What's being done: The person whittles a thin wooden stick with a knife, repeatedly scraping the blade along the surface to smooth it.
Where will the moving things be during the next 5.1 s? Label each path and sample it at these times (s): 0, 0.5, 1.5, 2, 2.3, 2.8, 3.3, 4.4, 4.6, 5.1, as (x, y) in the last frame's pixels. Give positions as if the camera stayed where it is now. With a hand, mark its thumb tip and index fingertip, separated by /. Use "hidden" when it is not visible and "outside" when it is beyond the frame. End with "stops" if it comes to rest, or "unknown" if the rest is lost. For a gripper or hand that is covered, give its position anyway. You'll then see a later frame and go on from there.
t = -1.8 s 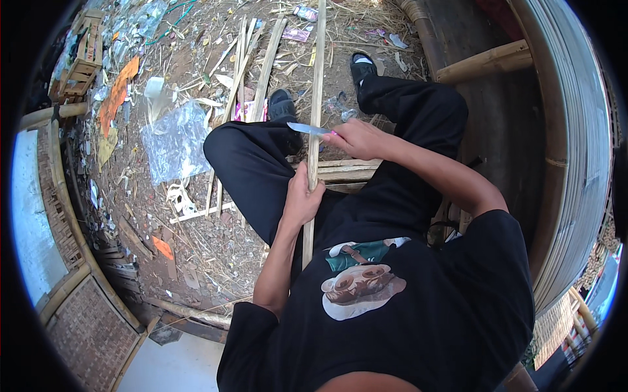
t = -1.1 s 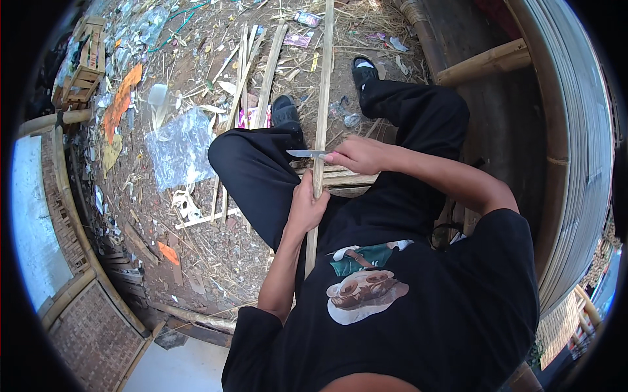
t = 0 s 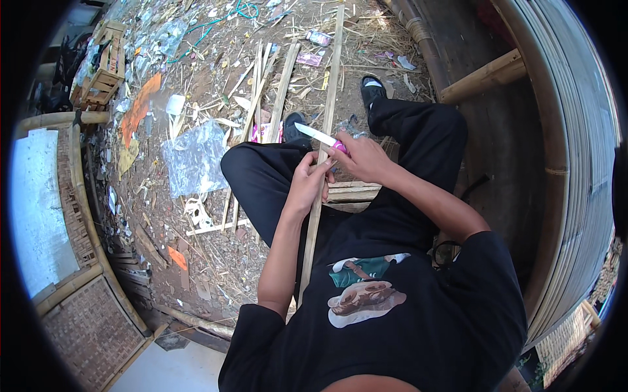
long flat bamboo stick: (324, 152) (325, 155) (327, 161) (330, 163) (329, 163) (331, 164) (327, 164) (328, 157) (330, 140) (330, 161)
small knife with pink handle: (329, 140) (331, 144) (332, 126) (340, 137) (340, 137) (338, 137) (330, 134) (343, 86) (370, 54) (351, 97)
left hand: (329, 158)/(330, 159) (332, 157)/(334, 159) (342, 180)/(332, 177) (342, 184)/(332, 180) (341, 187)/(332, 181) (340, 191)/(333, 185) (337, 191)/(330, 185) (338, 194)/(330, 187) (339, 189)/(332, 182) (336, 160)/(342, 162)
right hand: (330, 149)/(342, 145) (335, 149)/(344, 147) (337, 132)/(348, 135) (340, 135)/(353, 138) (338, 135)/(352, 138) (337, 133)/(353, 139) (328, 133)/(346, 136) (343, 85)/(361, 98) (363, 42)/(374, 63) (336, 97)/(336, 109)

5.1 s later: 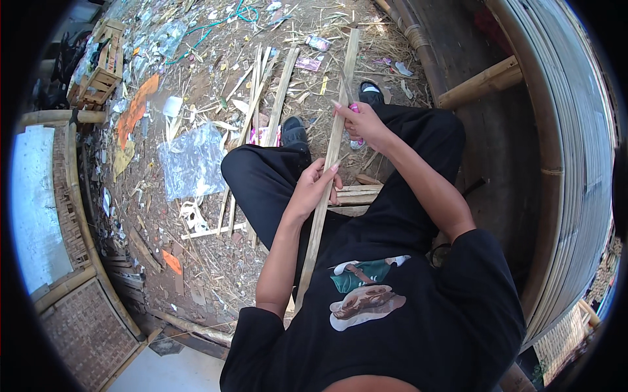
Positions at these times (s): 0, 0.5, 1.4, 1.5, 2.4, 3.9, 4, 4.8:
long flat bamboo stick: (330, 165) (326, 171) (325, 174) (325, 177) (325, 171) stops
small knife with pink handle: (351, 102) (345, 120) (326, 165) (326, 166) (324, 169) (321, 166) (326, 150) (332, 138)
left hand: (336, 164)/(342, 166) (337, 160)/(334, 142) (337, 166)/(336, 154) (337, 167)/(332, 148) (340, 174)/(338, 167) (336, 171)/(334, 159) (334, 174)/(333, 161) (334, 175)/(330, 156)
right hand: (337, 102)/(336, 114) (348, 126)/(347, 119) (338, 169)/(323, 160) (338, 169)/(323, 161) (336, 163)/(322, 155) (332, 166)/(322, 159) (333, 158)/(323, 151) (334, 151)/(325, 142)

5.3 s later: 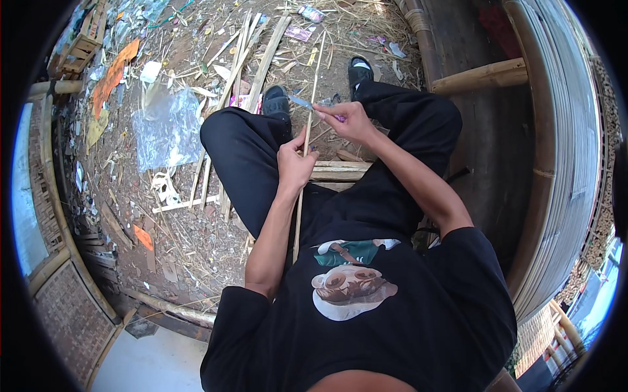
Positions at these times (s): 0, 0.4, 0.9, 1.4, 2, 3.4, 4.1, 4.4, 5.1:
long flat bamboo stick: (306, 147) (304, 145) (305, 148) (308, 151) (305, 147) (297, 148) (299, 172) (286, 133) (287, 138)
small knife with pink handle: (317, 109) (303, 134) (306, 145) (310, 127) (305, 149) (321, 101) (331, 89) (327, 95) (301, 133)
left hand: (311, 147)/(311, 139) (313, 149)/(309, 137) (310, 151)/(305, 125) (313, 155)/(305, 130) (310, 154)/(303, 128) (304, 123)/(308, 137) (308, 123)/(323, 140) (289, 134)/(282, 137) (291, 146)/(284, 151)
right hand: (318, 120)/(310, 110) (314, 139)/(304, 130) (315, 150)/(304, 142) (316, 132)/(306, 122) (314, 153)/(304, 145) (328, 103)/(330, 115) (315, 93)/(322, 108) (310, 97)/(320, 101) (307, 130)/(316, 140)

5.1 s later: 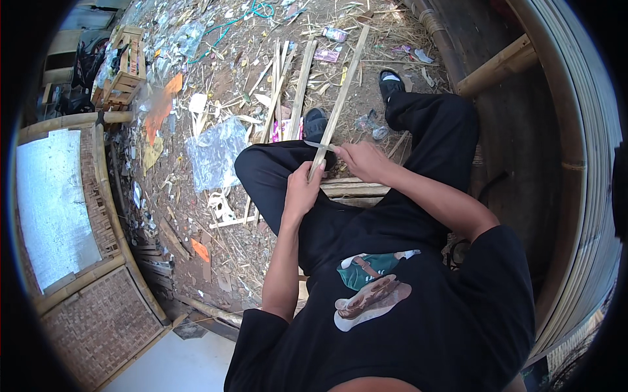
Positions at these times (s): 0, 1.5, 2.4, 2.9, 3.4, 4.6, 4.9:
long flat bamboo stick: (320, 155) (330, 148) (324, 142) (332, 137) (326, 142) stops
small knife with pink handle: (333, 149) (343, 121) (327, 158) (329, 153) (324, 162) (325, 161) (327, 156)
left hand: (323, 162)/(319, 167) (335, 159)/(324, 168) (328, 165)/(325, 161) (331, 168)/(331, 163) (328, 168)/(329, 161) (329, 170)/(330, 159) (329, 167)/(327, 163)
right hand: (337, 146)/(348, 155) (338, 133)/(357, 142) (322, 162)/(344, 159) (327, 156)/(345, 160) (314, 165)/(341, 163) (320, 162)/(342, 161) (322, 154)/(343, 155)

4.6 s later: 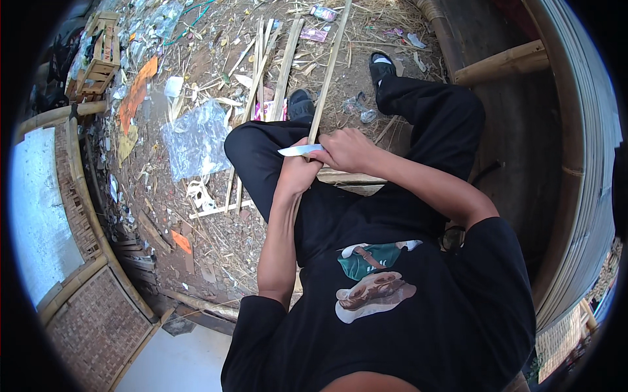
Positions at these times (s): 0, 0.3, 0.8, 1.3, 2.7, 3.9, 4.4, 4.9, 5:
long flat bamboo stick: (315, 127) (316, 124) (316, 126) (317, 132) (313, 127) (322, 148) (325, 140) stops
small knife with pink handle: (316, 148) (318, 143) (317, 144) (316, 145) (310, 133) (347, 95) (330, 122) (331, 108) (334, 96)
left hand: (320, 158)/(321, 146) (320, 155)/(318, 150) (321, 157)/(318, 150) (323, 154)/(321, 147) (319, 155)/(322, 142) (332, 138)/(332, 141) (336, 133)/(337, 133) (334, 135)/(330, 136) (336, 136)/(331, 137)
right hand: (311, 149)/(333, 147) (313, 141)/(335, 142) (311, 147)/(334, 147) (315, 132)/(335, 140) (309, 133)/(338, 138) (344, 94)/(360, 106) (333, 122)/(349, 125) (334, 113)/(350, 118) (337, 98)/(351, 106)

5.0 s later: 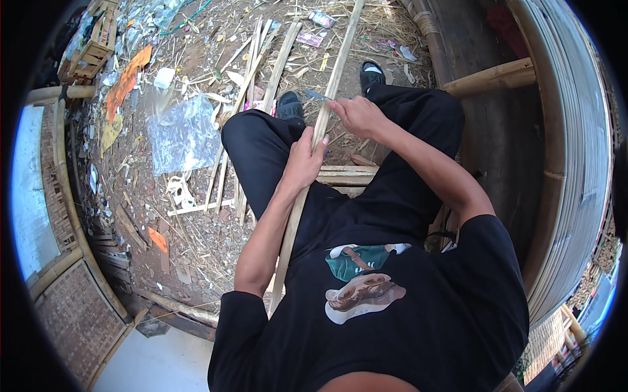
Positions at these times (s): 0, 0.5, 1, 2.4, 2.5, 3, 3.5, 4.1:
long flat bamboo stick: (317, 140) (318, 142) (317, 142) (311, 135) (315, 131) (312, 133) stops
small knife with pink handle: (328, 99) (320, 132) (320, 131) (318, 111) (313, 139) (327, 84) (311, 133) (330, 70)
right hand: (330, 101)/(342, 110) (319, 133)/(337, 137) (318, 134)/(339, 138) (319, 119)/(338, 131) (311, 140)/(332, 147) (329, 90)/(347, 110) (308, 132)/(335, 143) (331, 70)/(348, 93)

